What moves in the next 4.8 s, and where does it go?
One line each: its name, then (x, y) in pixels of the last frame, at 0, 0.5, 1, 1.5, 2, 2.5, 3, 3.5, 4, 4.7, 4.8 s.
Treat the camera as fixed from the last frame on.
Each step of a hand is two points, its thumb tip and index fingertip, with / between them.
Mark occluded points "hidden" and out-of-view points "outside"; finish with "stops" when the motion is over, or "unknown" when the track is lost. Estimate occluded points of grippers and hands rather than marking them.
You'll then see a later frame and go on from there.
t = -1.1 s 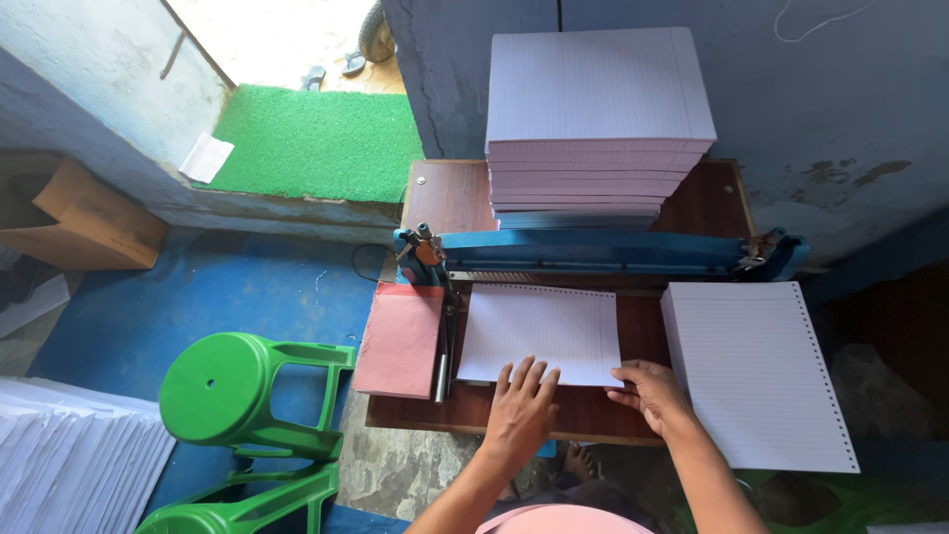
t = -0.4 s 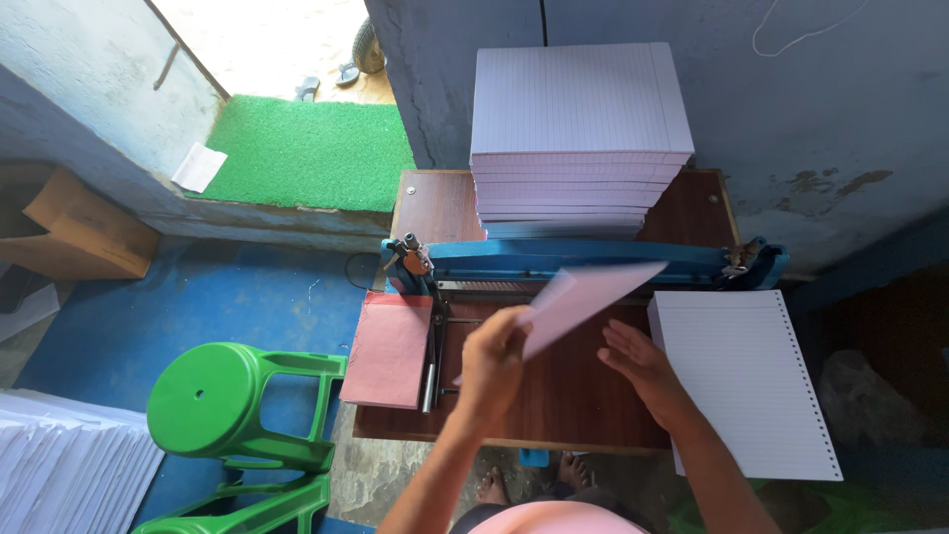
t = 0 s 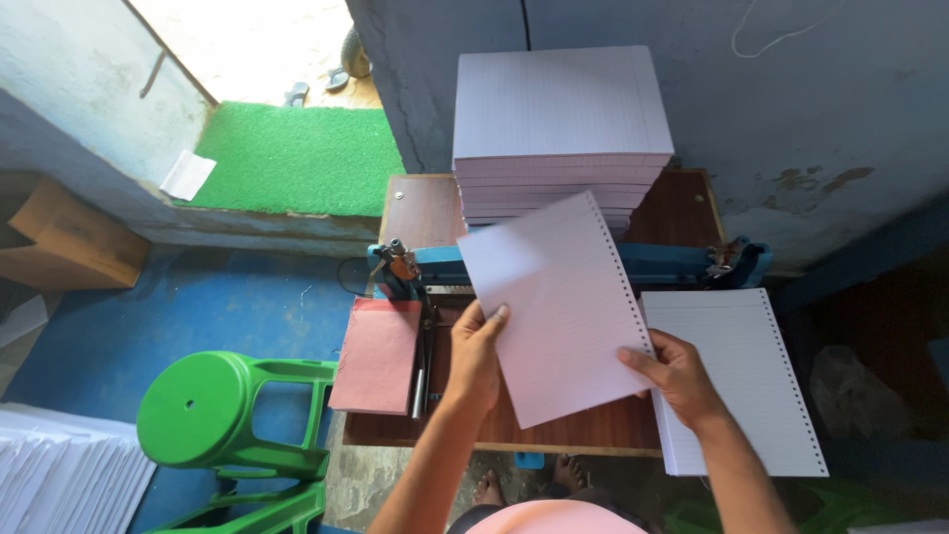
hole-punched lined paper sheets: (555, 307) (681, 355) (728, 389) (734, 391) (735, 391) (736, 390) (739, 387) (728, 382) stops
left hand: (505, 308)/(512, 297) (609, 316)/(612, 307) (668, 337)/(664, 336) (670, 335)/(657, 307) (680, 340)/(663, 308) (719, 365)/(675, 360) (728, 366)/(677, 353) (674, 337)/(621, 328) (582, 318)/(568, 307) (535, 303)/(531, 293) (534, 303)/(529, 293)
right hand: (620, 353)/(616, 352) (757, 402)/(750, 395) (796, 438)/(808, 433) (812, 442)/(814, 436) (816, 441)/(823, 443) (815, 339)/(781, 359) (799, 340)/(783, 357) (808, 279)/(835, 263) (647, 175)/(656, 142) (627, 147)/(626, 136) (627, 144)/(627, 135)

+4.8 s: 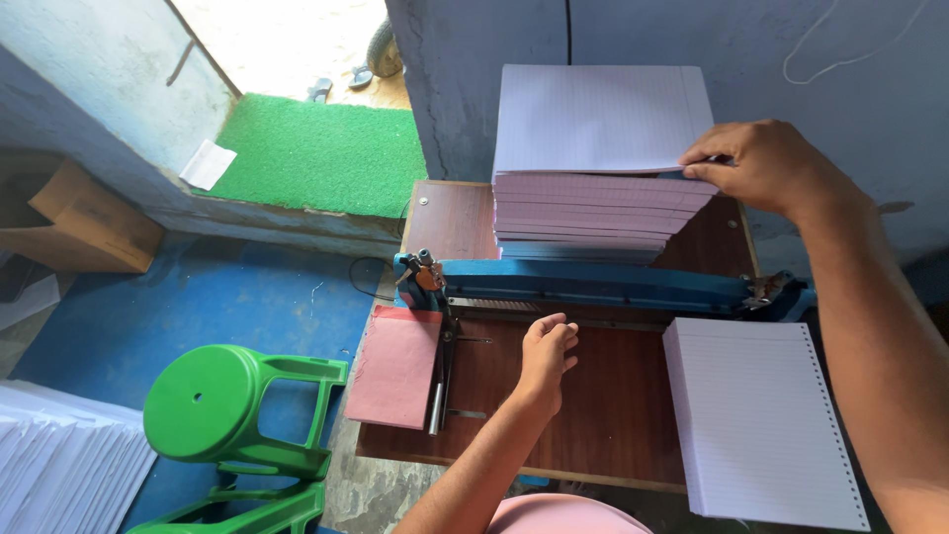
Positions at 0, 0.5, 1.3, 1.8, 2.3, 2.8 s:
unpunched lined paper sheets: (605, 117) (605, 114) (605, 115) (605, 110) (605, 115) (601, 147)
left hand: (572, 327)/(564, 315) (577, 324)/(577, 312) (571, 332)/(571, 322) (589, 168)/(597, 163) (569, 147)/(584, 159) (556, 207)/(563, 221)
right hand: (687, 172)/(686, 162) (690, 174)/(690, 163) (689, 167)/(690, 164) (690, 160)/(691, 160) (684, 182)/(697, 170) (719, 215)/(697, 220)

